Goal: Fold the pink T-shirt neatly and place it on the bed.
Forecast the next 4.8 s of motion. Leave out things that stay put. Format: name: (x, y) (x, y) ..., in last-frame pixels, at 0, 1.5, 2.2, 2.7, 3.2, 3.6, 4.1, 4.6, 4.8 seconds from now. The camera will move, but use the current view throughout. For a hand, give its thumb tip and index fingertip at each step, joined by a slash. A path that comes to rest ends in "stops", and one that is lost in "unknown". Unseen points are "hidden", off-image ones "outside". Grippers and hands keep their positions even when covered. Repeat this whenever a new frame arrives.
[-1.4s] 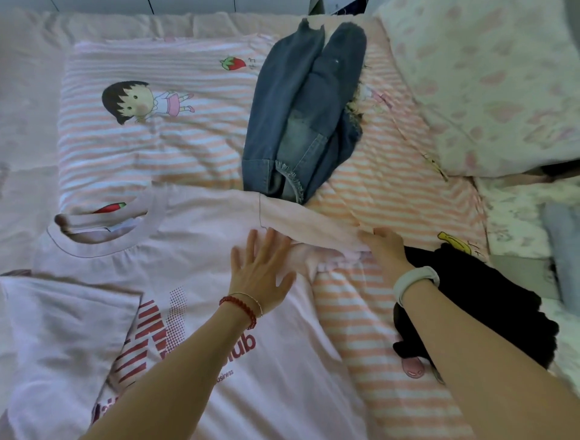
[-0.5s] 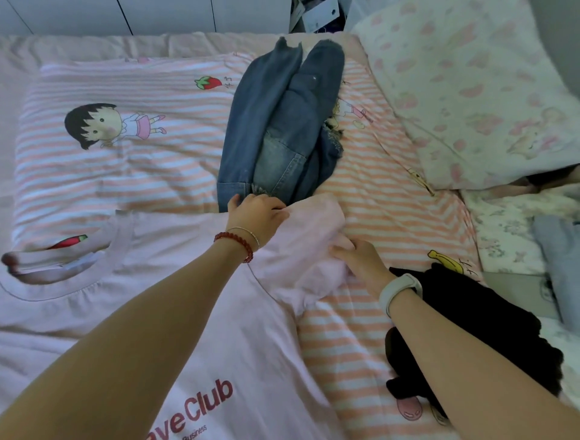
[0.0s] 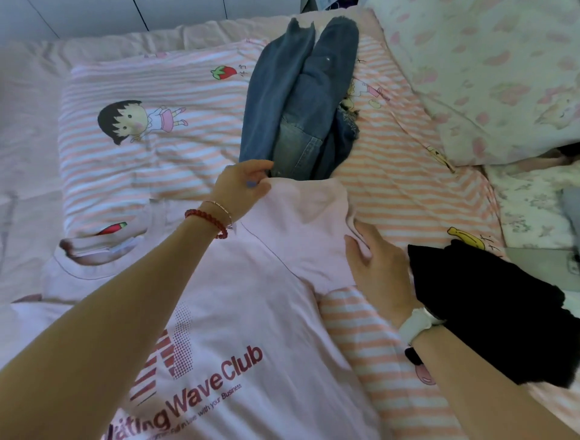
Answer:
pink T-shirt: (204, 322) (205, 347) (178, 366) (181, 347) (175, 343) (164, 419) outside outside outside
left hand: (265, 180)/(270, 161) (214, 192)/(217, 212) (142, 291)/(129, 273) (86, 275)/(52, 256) (79, 277)/(63, 275) (10, 351)/(14, 348) outside outside outside/(65, 436)
right hand: (351, 235)/(351, 226) (269, 317)/(275, 289) (201, 334)/(204, 308) (194, 257)/(174, 210) (184, 221)/(174, 198) (202, 264)/(210, 247) (327, 405)/(306, 401) outside/(306, 433) (256, 379)/(249, 341)

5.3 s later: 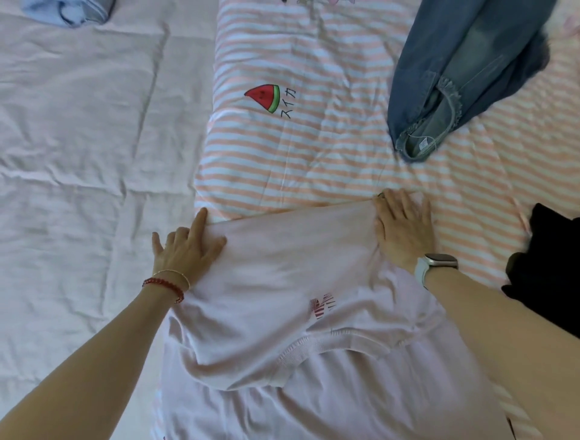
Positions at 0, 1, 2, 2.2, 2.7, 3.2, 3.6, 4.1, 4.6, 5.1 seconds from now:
pink T-shirt: (317, 322) (343, 293) (310, 315) (315, 309) (319, 304) (324, 312) (325, 314) (327, 310) (328, 315) (326, 319)
left hand: (219, 236)/(199, 207) (172, 193)/(180, 186) (266, 325)/(261, 300) (347, 300)/(349, 259) (366, 295)/(356, 253) (407, 357)/(407, 317) (390, 369)/(386, 332) (386, 390)/(379, 352) (380, 389)/(373, 352) (380, 389)/(392, 354)
right hand: (377, 218)/(376, 195) (514, 204)/(511, 190) (458, 342)/(457, 332) (466, 274)/(475, 268) (503, 257)/(491, 266) (487, 367)/(479, 375) (501, 379)/(486, 384) (495, 410)/(493, 413) (474, 407)/(479, 409) (498, 425)/(495, 399)

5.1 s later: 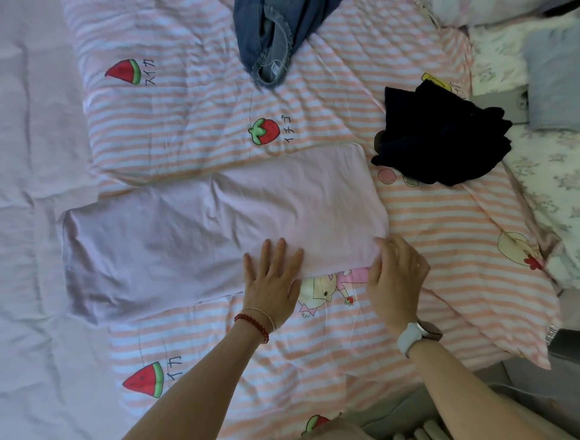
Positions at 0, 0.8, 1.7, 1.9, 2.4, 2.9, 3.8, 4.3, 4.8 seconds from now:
pink T-shirt: (227, 231) (223, 234) (215, 233) (216, 234) (229, 232) (222, 237) (187, 237) (136, 248) (139, 249)
left hand: (297, 275)/(298, 244) (77, 301)/(80, 307) (85, 203)/(88, 218) (66, 200)/(62, 220) (56, 215)/(41, 215) (275, 239)/(266, 215) (201, 242)/(207, 232) (57, 272)/(60, 266) (136, 297)/(128, 292)
right hand: (382, 258)/(377, 241) (197, 272)/(195, 245) (192, 235)/(195, 208) (211, 197)/(212, 170) (270, 180)/(272, 157) (344, 186)/(361, 169) (270, 205)/(265, 202) (114, 272)/(114, 253) (210, 279)/(211, 257)

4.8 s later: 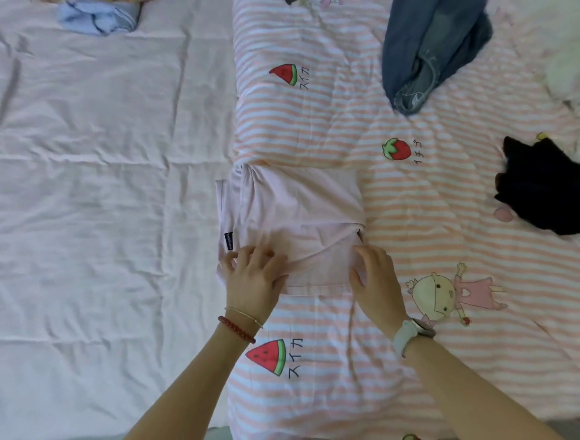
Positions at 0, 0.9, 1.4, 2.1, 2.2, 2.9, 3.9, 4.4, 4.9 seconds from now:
pink T-shirt: (292, 229) (303, 229) (299, 230) (303, 236) (304, 236) (293, 231) (315, 235) (327, 254) (325, 253)
left hand: (282, 273)/(280, 265) (277, 284)/(281, 289) (244, 233)/(239, 242) (223, 233)/(224, 240) (234, 210)/(235, 213) (225, 173)/(223, 180) (245, 223)/(236, 238) (257, 211)/(256, 222) (251, 222)/(254, 223)
right hand: (351, 272)/(353, 251) (384, 292)/(378, 288) (371, 275)/(374, 269) (388, 298)/(386, 294) (395, 282)/(392, 275) (358, 246)/(353, 242) (406, 256)/(405, 251) (413, 268)/(403, 268) (414, 266)/(404, 272)

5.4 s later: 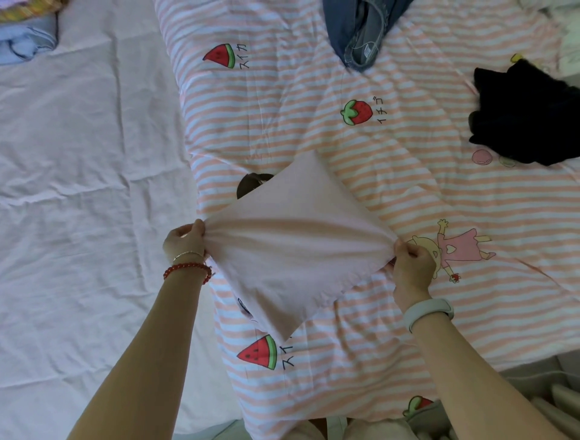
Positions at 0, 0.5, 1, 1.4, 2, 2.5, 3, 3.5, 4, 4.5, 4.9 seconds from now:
pink T-shirt: (297, 243) (296, 242) (295, 247) (295, 250) (299, 246) (306, 320) outside outside outside outside outside
left hand: (199, 221)/(196, 226) (305, 286)/(288, 251) (273, 271)/(267, 254) (286, 273)/(263, 241) (247, 249)/(235, 264) (221, 338)/(219, 360) outside outside outside outside outside
right hand: (399, 241)/(397, 242) (336, 240)/(331, 218) (317, 245)/(310, 222) (298, 187)/(294, 160) (339, 207)/(341, 200) (361, 280)/(354, 266) outside outside outside outside outside

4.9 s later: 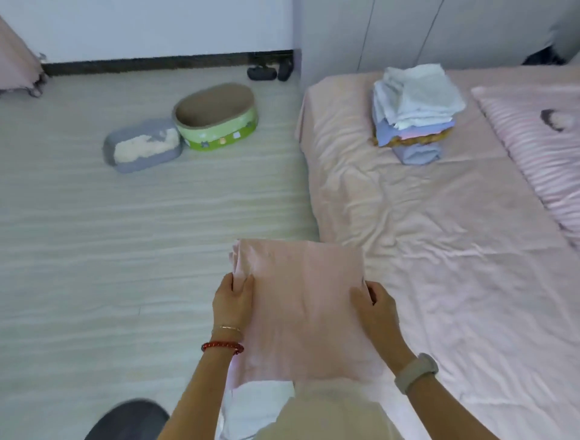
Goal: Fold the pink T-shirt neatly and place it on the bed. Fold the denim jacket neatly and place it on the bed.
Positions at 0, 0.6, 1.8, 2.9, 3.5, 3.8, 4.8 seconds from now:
pink T-shirt: (302, 311) (375, 131) (409, 100) hidden hidden (437, 107) hidden
blue denim jacket: outside outside outside outside outside outside (492, 220)
left hand: (250, 277)/(244, 293) (358, 80)/(356, 82) (432, 86)/(439, 82) (546, 171)/(547, 163) (544, 162)/(552, 153) (500, 160)/(505, 156) (503, 238)/(500, 224)
right hand: (351, 287)/(351, 294) (422, 121)/(422, 118) (435, 94)/(441, 95) outside (569, 170)/(567, 176) (514, 183)/(514, 184) (452, 281)/(448, 283)

